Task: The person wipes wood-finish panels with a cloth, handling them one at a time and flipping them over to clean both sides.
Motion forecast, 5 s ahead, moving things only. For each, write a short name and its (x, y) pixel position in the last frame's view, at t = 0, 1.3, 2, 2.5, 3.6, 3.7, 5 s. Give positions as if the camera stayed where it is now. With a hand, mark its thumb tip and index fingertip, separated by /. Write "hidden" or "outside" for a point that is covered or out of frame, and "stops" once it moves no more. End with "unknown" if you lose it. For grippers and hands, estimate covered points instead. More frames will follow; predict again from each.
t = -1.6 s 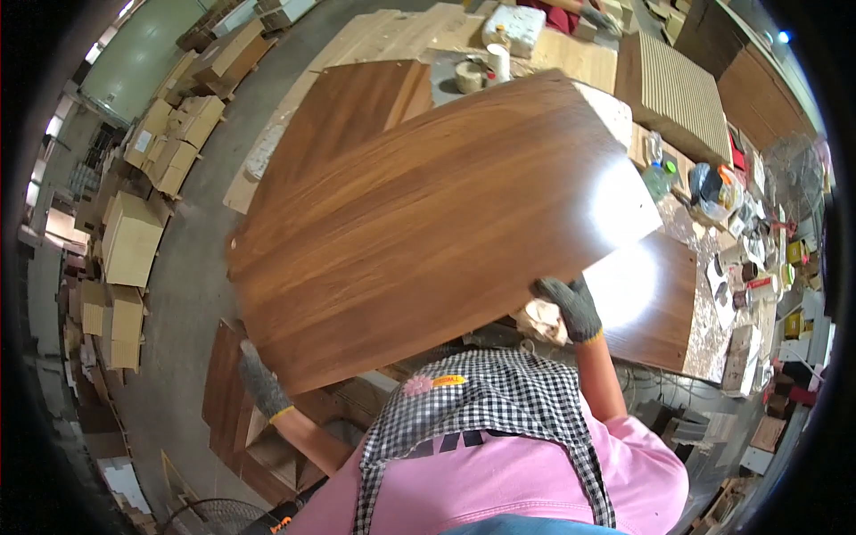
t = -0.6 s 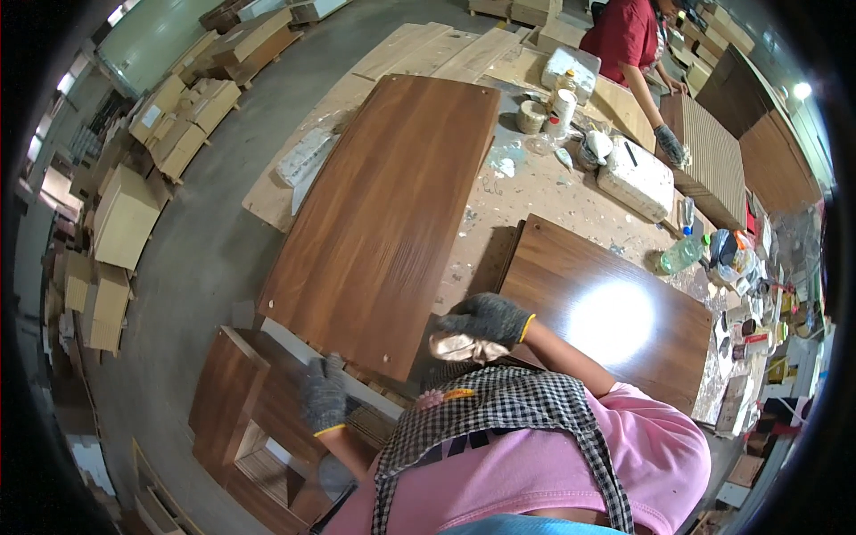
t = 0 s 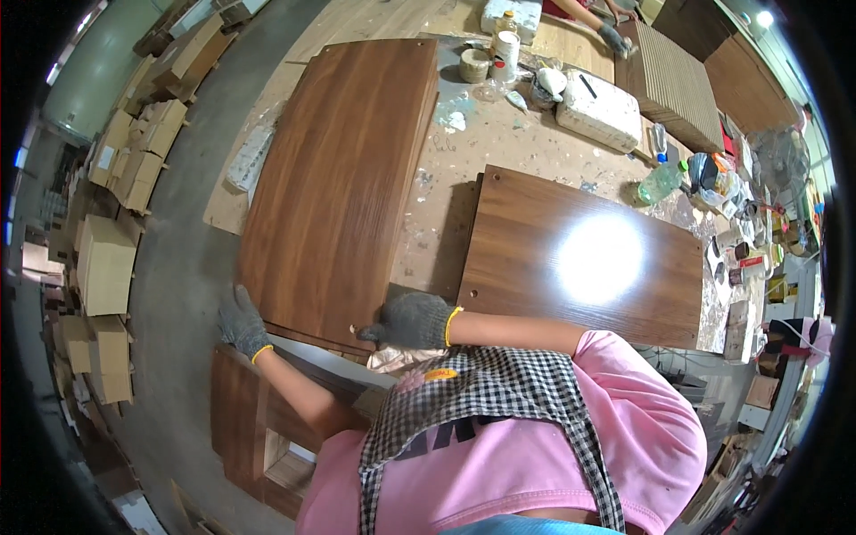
stained beige cloth: (399, 358) (402, 317) (594, 281) (701, 272) (616, 216) (614, 218) (672, 276)
left hand: (238, 289)/(228, 287) (433, 243)/(432, 215) (437, 243)/(423, 233) (421, 256)/(421, 241) (446, 266)/(444, 254) (444, 263)/(443, 253) (461, 243)/(441, 225)
right hand: (365, 337)/(386, 338) (464, 321)/(462, 312) (645, 310)/(647, 299) (702, 256)/(702, 258) (606, 235)/(608, 222) (616, 238)/(619, 226) (696, 296)/(703, 288)

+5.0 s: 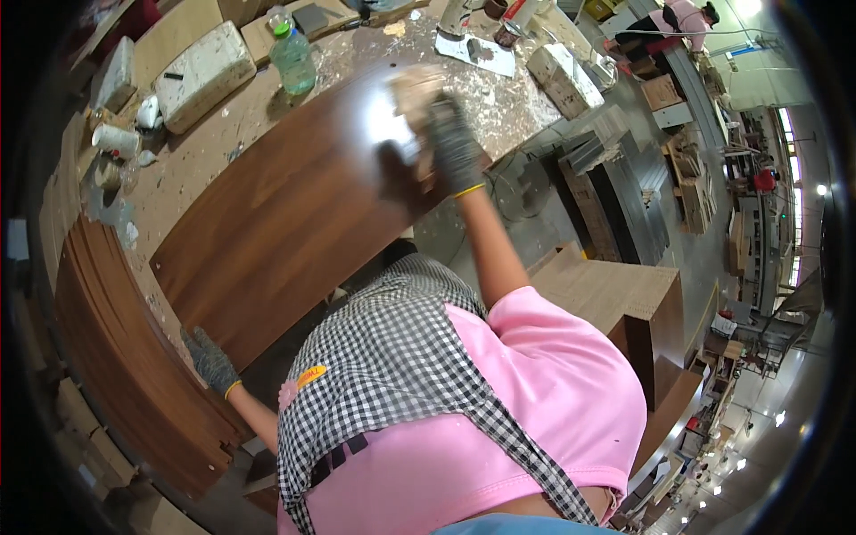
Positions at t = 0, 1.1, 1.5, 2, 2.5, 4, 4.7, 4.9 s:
stained beige cloth: (417, 107) (312, 229) (302, 191) (277, 169) (276, 155) (223, 248) (228, 254) (220, 275)
small brown sanding block: (475, 49) (497, 61) (519, 144) (502, 157) (457, 186) (252, 364) (239, 394) (254, 378)
left hand: (197, 330)/(182, 329) (188, 333)/(172, 330) (313, 208)/(293, 175) (285, 195)/(268, 179) (277, 180)/(263, 179) (187, 293)/(188, 286) (199, 300)/(191, 285) (199, 322)/(177, 314)
right hand: (422, 122)/(429, 101) (515, 66)/(493, 62) (524, 147)/(521, 140) (505, 167)/(515, 152) (462, 194)/(473, 176) (275, 364)/(246, 358) (254, 395)/(239, 395) (261, 390)/(248, 371)

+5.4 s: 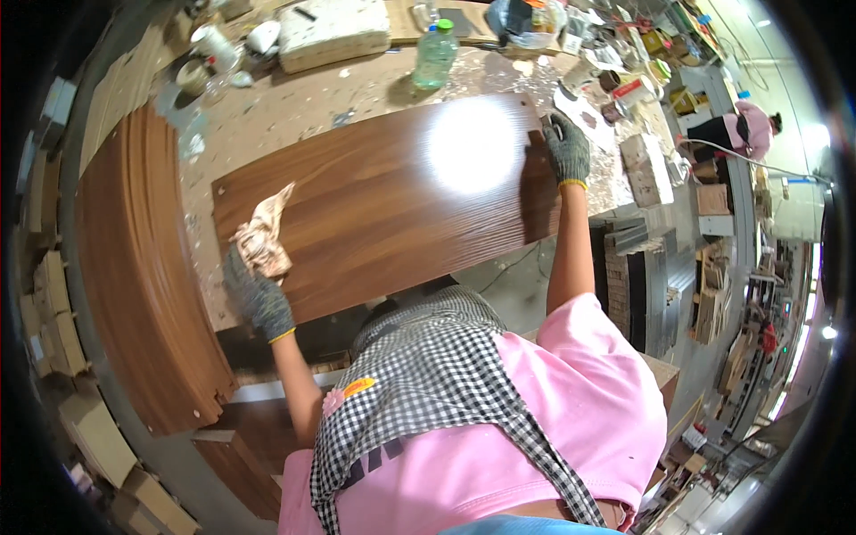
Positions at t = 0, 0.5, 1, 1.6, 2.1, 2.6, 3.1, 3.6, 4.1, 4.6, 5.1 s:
stained beige cloth: (263, 238) (250, 244) (276, 234) (467, 118) (217, 244) (563, 115) (591, 210) (476, 244) (273, 358) (273, 316) (468, 251)
small brown sanding block: (547, 122) (536, 89) (574, 116) stops
left hand: (251, 263)/(235, 247) (240, 273)/(223, 258) (269, 257)/(255, 250) (243, 278)/(233, 278) (244, 280)/(237, 274) (230, 271)/(225, 268) (221, 264)/(213, 257) (240, 256)/(228, 266) (243, 247)/(237, 271) (245, 259)/(238, 262) (238, 256)/(230, 269)
right hand: (542, 124)/(552, 120) (537, 91)/(541, 87) (546, 101)/(546, 90) (465, 118)/(472, 100) (223, 230)/(220, 224) (554, 122)/(562, 125) (595, 219)/(597, 213) (480, 252)/(486, 218) (266, 363)/(248, 364) (301, 335)/(271, 322) (495, 263)/(495, 240)

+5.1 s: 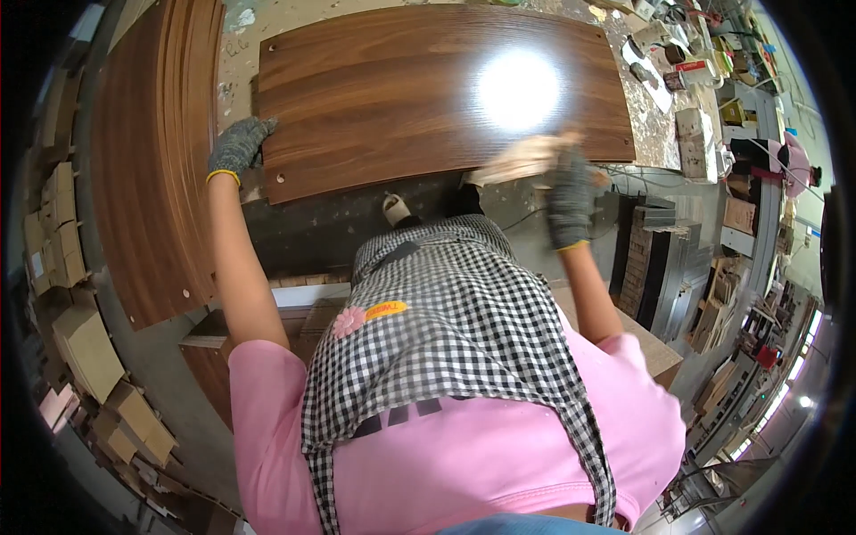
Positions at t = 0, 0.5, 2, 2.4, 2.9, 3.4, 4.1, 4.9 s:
brown wood-finish panel: (448, 96) (448, 96) (448, 96) (448, 96) (448, 96) (448, 96) (445, 83) (456, 148)
stained beige cloth: (528, 158) (356, 101) (621, 93) (301, 149) (533, 32) (253, 164) (626, 105) (679, 201)
left hand: (276, 119)/(262, 136) (276, 134)/(263, 128) (262, 134)/(254, 123) (259, 121)/(255, 126) (273, 170)/(272, 158) (271, 174)/(267, 173) (271, 172)/(270, 163) (211, 245)/(222, 222)
right hand: (554, 178)/(559, 152) (389, 177)/(376, 136) (592, 110)/(601, 87) (315, 207)/(296, 187) (525, 50)/(541, 40) (283, 145)/(264, 132) (624, 125)/(639, 122) (701, 207)/(703, 191)

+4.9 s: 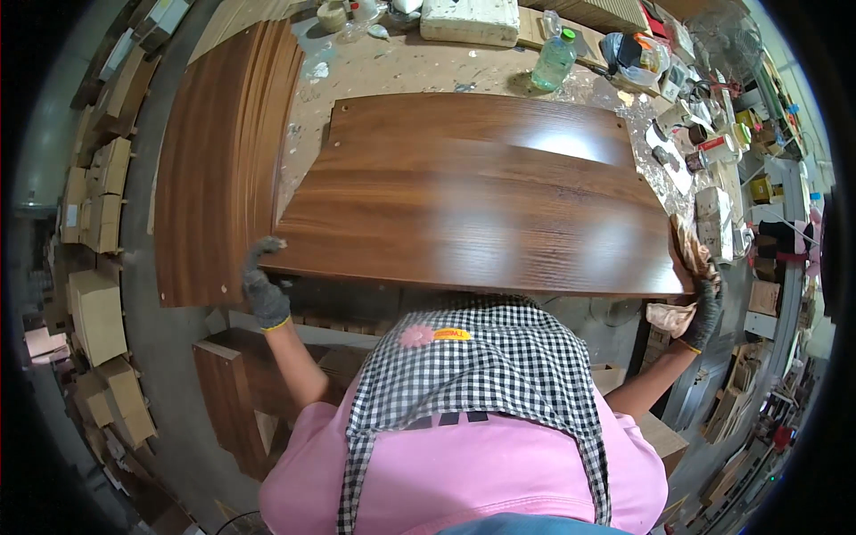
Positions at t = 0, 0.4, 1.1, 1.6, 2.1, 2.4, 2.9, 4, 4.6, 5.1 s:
brown wood-finish panel: (481, 221) (489, 157) (511, 114) (483, 136) (480, 138) (476, 175) (481, 184) stops
stained beige cloth: (685, 274) (734, 219) (315, 44) (663, 114) (623, 188) (620, 222) (721, 179) (314, 169) (659, 230) (337, 238)
left hand: (260, 257)/(273, 242) (235, 144)/(236, 130) (245, 86)/(272, 63) (238, 86)/(232, 89) (288, 115)/(284, 114) (306, 153)/(304, 148) (314, 158)/(310, 157) (320, 216)/(316, 212) (305, 215)/(309, 208) (267, 228)/(252, 207)
right hand: (705, 278)/(708, 262) (758, 192)/(757, 179) (252, 97)/(263, 78) (680, 81)/(683, 80) (661, 160)/(658, 160) (639, 179)/(648, 188) (760, 196)/(763, 180) (316, 183)/(308, 165) (672, 201)/(671, 196) (327, 299)/(313, 289)

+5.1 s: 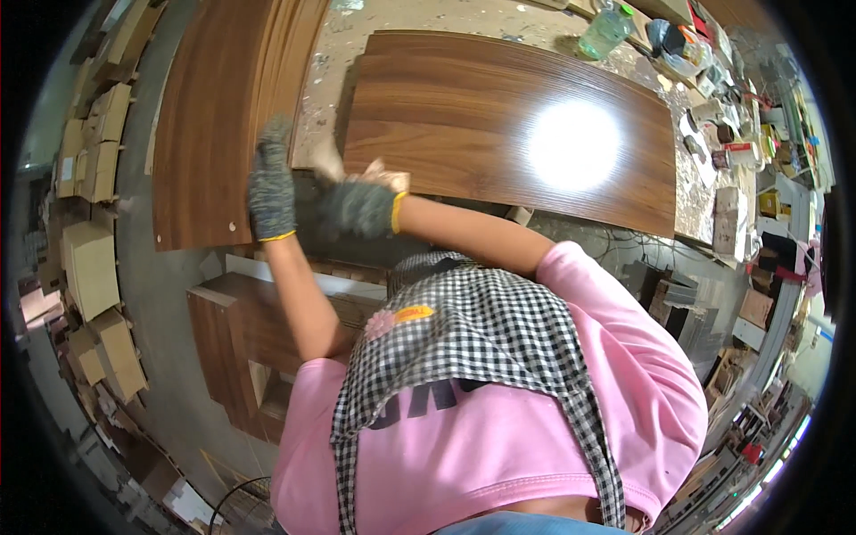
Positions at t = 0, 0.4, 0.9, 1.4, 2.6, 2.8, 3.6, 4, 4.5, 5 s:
stained beige cloth: (361, 174) (514, 149) (567, 180) (681, 142) (611, 141) stops
left hand: (287, 154)/(272, 130) (337, 154)/(327, 144) (327, 153)/(321, 142) (332, 158)/(325, 143) (321, 161)/(320, 143) (304, 166)/(299, 151) (301, 166)/(295, 160) (304, 162)/(297, 156) (309, 153)/(302, 157) (300, 158)/(296, 157)
right hand: (348, 239)/(332, 227) (484, 187)/(483, 155) (594, 168)/(598, 140) (687, 127)/(693, 133) (621, 138)/(643, 111) (693, 156)/(696, 141) (738, 225)/(743, 231) (739, 218)/(742, 223) (740, 221)/(744, 225) (734, 228)/(737, 231)

